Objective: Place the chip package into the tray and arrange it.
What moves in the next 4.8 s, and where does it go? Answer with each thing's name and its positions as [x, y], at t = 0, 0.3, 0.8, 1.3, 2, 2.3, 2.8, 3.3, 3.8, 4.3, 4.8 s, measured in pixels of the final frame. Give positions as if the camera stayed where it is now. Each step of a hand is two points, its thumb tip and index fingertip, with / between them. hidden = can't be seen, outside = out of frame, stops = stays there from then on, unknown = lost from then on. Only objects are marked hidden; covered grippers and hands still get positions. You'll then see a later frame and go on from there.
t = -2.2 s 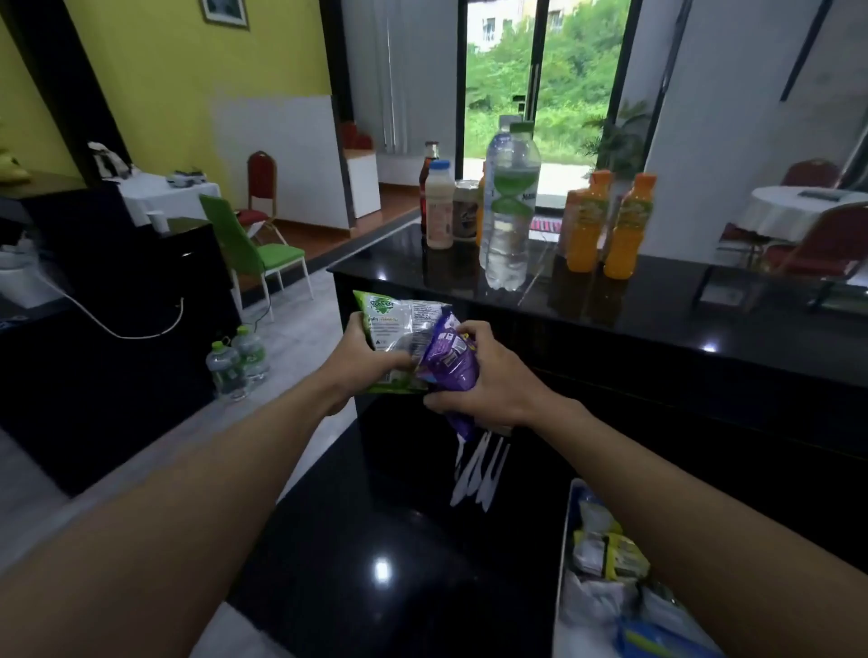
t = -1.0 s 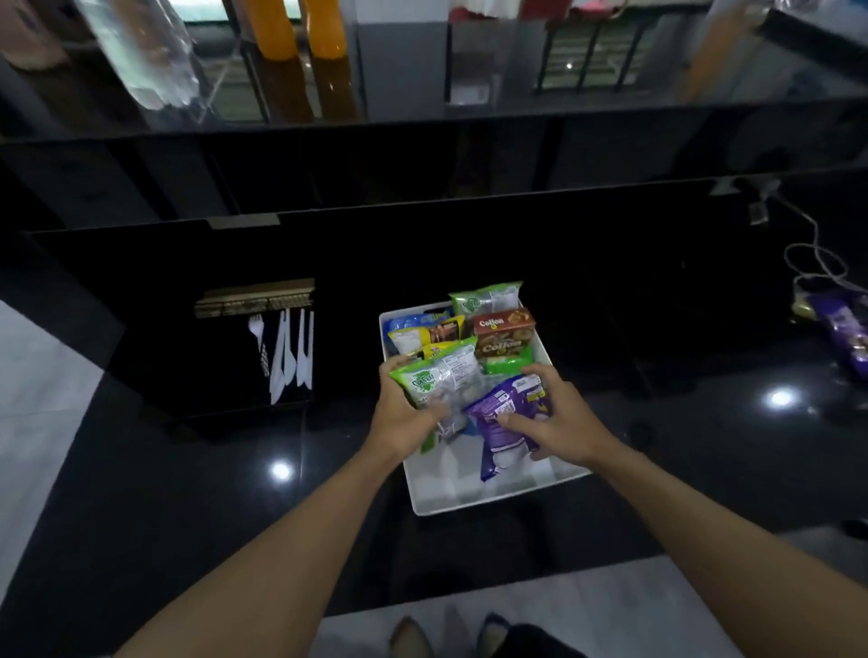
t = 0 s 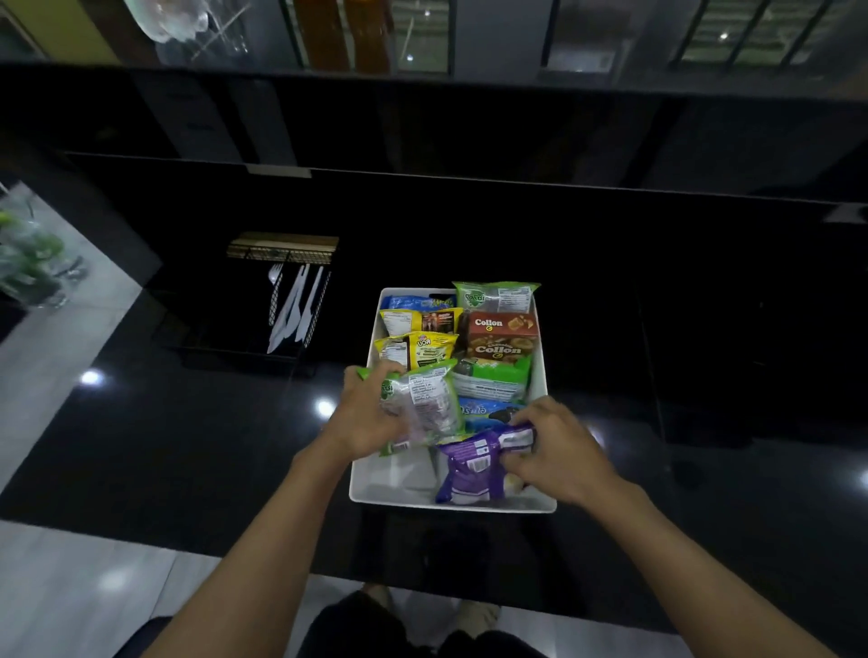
green and clear snack packet: [420, 406] [420, 400] [407, 414] [407, 426] [409, 427] [407, 426] [408, 424] [402, 424] [403, 424] [404, 428] [393, 431]
purple chip packet: [481, 464] [484, 468] [472, 450] [474, 469] [480, 462] [501, 449] [498, 443] [472, 460] [477, 445] [478, 452] [480, 457]
left hand: [402, 421]/[407, 372] [403, 422]/[409, 367] [413, 433]/[405, 365] [419, 408]/[414, 372] [420, 409]/[413, 372] [420, 407]/[411, 372] [420, 406]/[412, 372] [420, 409]/[412, 373] [422, 410]/[415, 372] [421, 414]/[413, 377] [397, 278]/[393, 249]
right hand: [502, 456]/[507, 423] [498, 462]/[495, 428] [495, 454]/[503, 396] [507, 458]/[493, 433] [484, 445]/[504, 430] [510, 450]/[533, 384] [516, 424]/[543, 393] [490, 440]/[463, 400] [481, 440]/[485, 385] [478, 442]/[483, 389] [431, 305]/[453, 255]

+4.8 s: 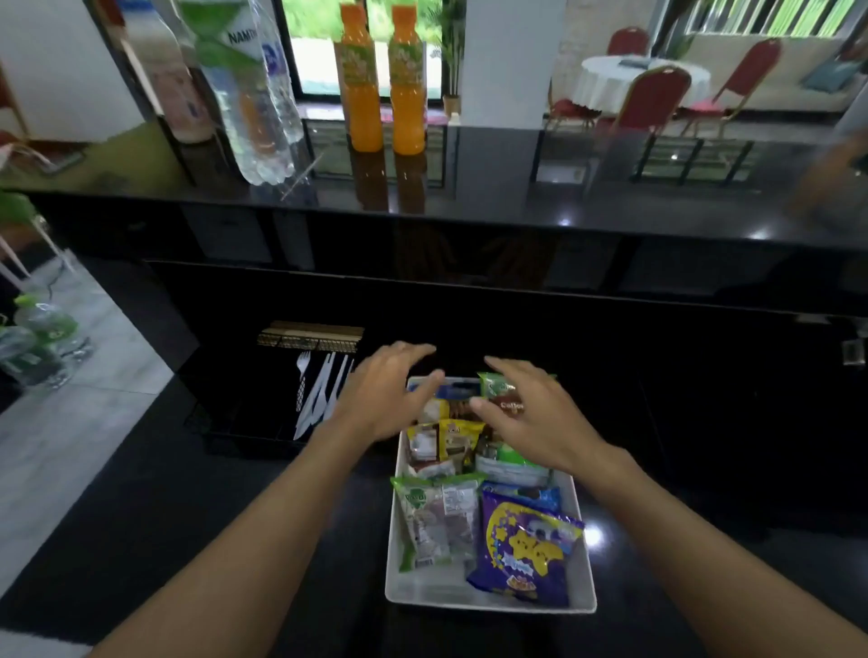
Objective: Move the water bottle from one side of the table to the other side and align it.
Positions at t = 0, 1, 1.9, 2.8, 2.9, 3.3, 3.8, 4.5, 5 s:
green-capped water bottle with green label: [241, 81] [241, 81] [262, 74] [425, 84] [453, 84] [586, 83] [715, 72] [764, 56] [764, 53]
tall clear water bottle with white cap: [282, 75] [282, 75] [257, 64] [350, 82] [373, 83] [498, 83] [589, 70] [663, 54] [668, 52]
left hand: [439, 371]/[432, 344] [219, 106]/[210, 109] [239, 100]/[229, 63] [342, 110]/[327, 78] [371, 112]/[356, 79] [514, 118]/[496, 80] [617, 101]/[594, 74] [687, 105]/[668, 59] [691, 124]/[663, 70]
right hand: [473, 396]/[488, 351] [314, 115]/[349, 82] [228, 117]/[257, 74] [385, 128]/[419, 90] [414, 131]/[446, 90] [548, 128]/[583, 88] [672, 117]/[718, 80] [717, 99]/[757, 69] [708, 129]/[746, 84]

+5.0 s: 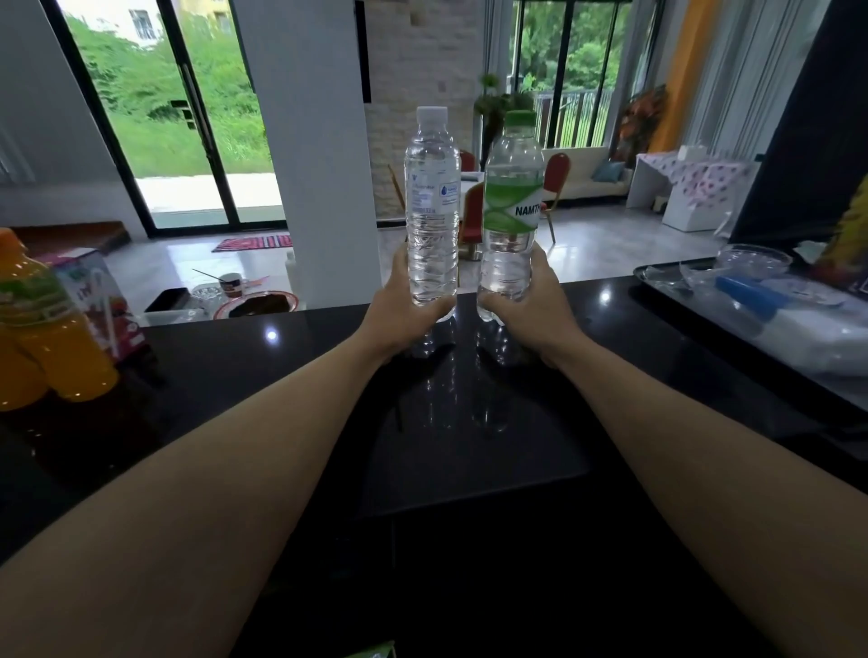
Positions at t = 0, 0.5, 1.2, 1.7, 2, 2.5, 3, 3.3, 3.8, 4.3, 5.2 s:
tall clear water bottle with white cap: [433, 214] [439, 214] [448, 214] [451, 213] stops
left hand: [461, 298]/[420, 242] [458, 303]/[431, 264] [464, 303]/[441, 264] [463, 305]/[439, 263] [461, 305]/[439, 262] [461, 305]/[437, 262] [463, 307]/[439, 263] [464, 306]/[441, 265] [462, 304]/[440, 262] [463, 302]/[430, 255] [466, 303]/[441, 264]
right hand: [480, 300]/[504, 250] [482, 293]/[511, 250] [484, 293]/[522, 253] [481, 288]/[522, 255] [485, 295]/[526, 250] [480, 297]/[515, 252] [491, 301]/[521, 252] [484, 298]/[522, 252] [488, 295]/[524, 248] [492, 294]/[519, 248] [495, 291]/[535, 245]

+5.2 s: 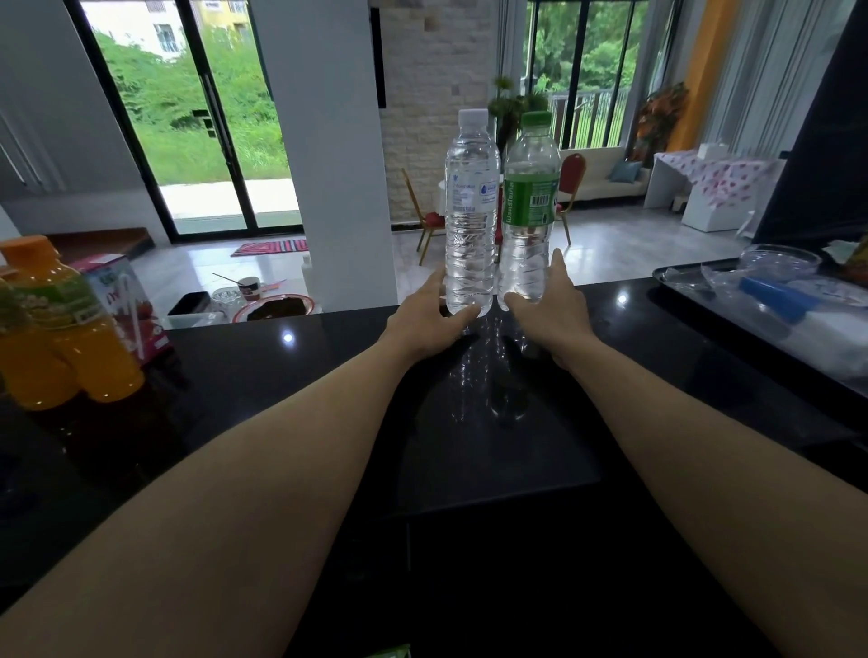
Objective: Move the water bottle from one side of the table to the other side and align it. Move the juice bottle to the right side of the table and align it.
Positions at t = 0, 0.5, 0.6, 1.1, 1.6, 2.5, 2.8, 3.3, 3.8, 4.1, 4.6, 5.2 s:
green-capped water bottle with green label: [529, 213] [524, 236] stops
left hand: [480, 305]/[456, 267] [454, 301]/[432, 284] [446, 302]/[434, 291] [351, 333]/[338, 300] [109, 413]/[105, 367] [7, 405]/outside [44, 380]/[31, 357] [53, 382]/[43, 354] [51, 382]/[42, 356] [37, 377]/[40, 352] [41, 377]/[42, 354] [45, 379]/[37, 352]
right hand: [510, 294]/[551, 247] [509, 278]/[551, 250] [504, 277]/[537, 253] [410, 318]/[440, 282] [197, 391]/[266, 329] [79, 409]/[143, 354] [31, 392]/[129, 357] [75, 395]/[137, 358] [60, 389]/[140, 360] [67, 373]/[133, 338] [77, 377]/[140, 349] [78, 375]/[141, 345]

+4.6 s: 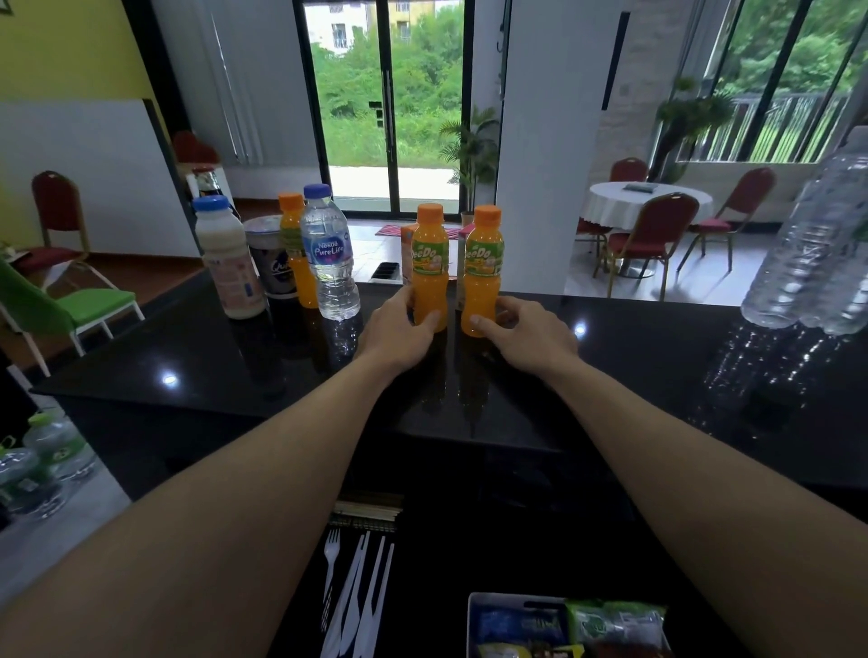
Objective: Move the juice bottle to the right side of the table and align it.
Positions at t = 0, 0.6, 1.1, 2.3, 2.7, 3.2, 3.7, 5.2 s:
small blue-capped Pure Life water bottle: [330, 252] [330, 252] [330, 252] [331, 254] [344, 272] [430, 301] [579, 300] [726, 259]
left hand: [441, 308]/[428, 292] [442, 310]/[427, 290] [444, 312]/[430, 293] [350, 276]/[308, 263] [362, 302]/[329, 281] [455, 336]/[413, 303] [601, 338]/[560, 304] [744, 303]/[703, 290]
right hand: [469, 313]/[487, 301] [470, 312]/[488, 298] [466, 315]/[490, 299] [450, 345]/[521, 314] [460, 353]/[526, 317] [552, 367]/[593, 344] [696, 379]/[718, 355] [779, 372]/[794, 344]

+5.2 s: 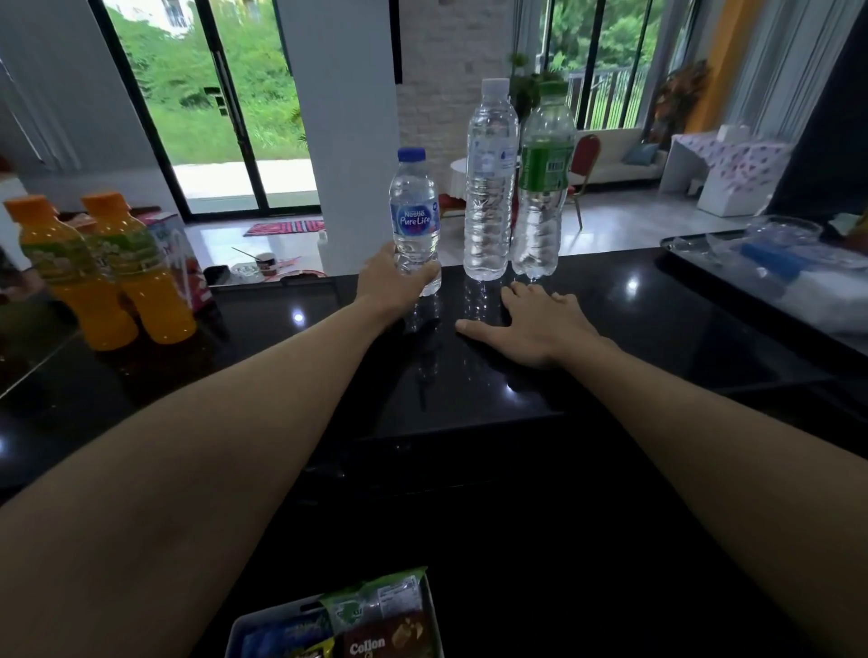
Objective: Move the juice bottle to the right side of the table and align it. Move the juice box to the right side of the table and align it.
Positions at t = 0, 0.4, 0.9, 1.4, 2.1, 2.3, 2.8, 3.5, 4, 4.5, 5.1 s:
small blue-capped Pure Life water bottle: [415, 221] [420, 219] [427, 217] [432, 216] stops
left hand: [439, 262]/[415, 254] [445, 261]/[427, 255] [444, 264]/[410, 248] [448, 262]/[415, 244] [450, 264]/[415, 241] [446, 262]/[415, 239] [440, 263]/[410, 238] [415, 298]/[401, 270] [284, 335]/[278, 305] [77, 377]/[71, 343] [109, 328]/[94, 298]
right hand: [458, 324]/[504, 293] [458, 323]/[503, 294] [458, 323]/[504, 289] [457, 324]/[503, 291] [458, 324]/[503, 291] [458, 323]/[504, 292] [458, 323]/[505, 292] [457, 322]/[493, 301] [388, 327]/[419, 287] [183, 369]/[231, 315] [124, 330]/[186, 294]

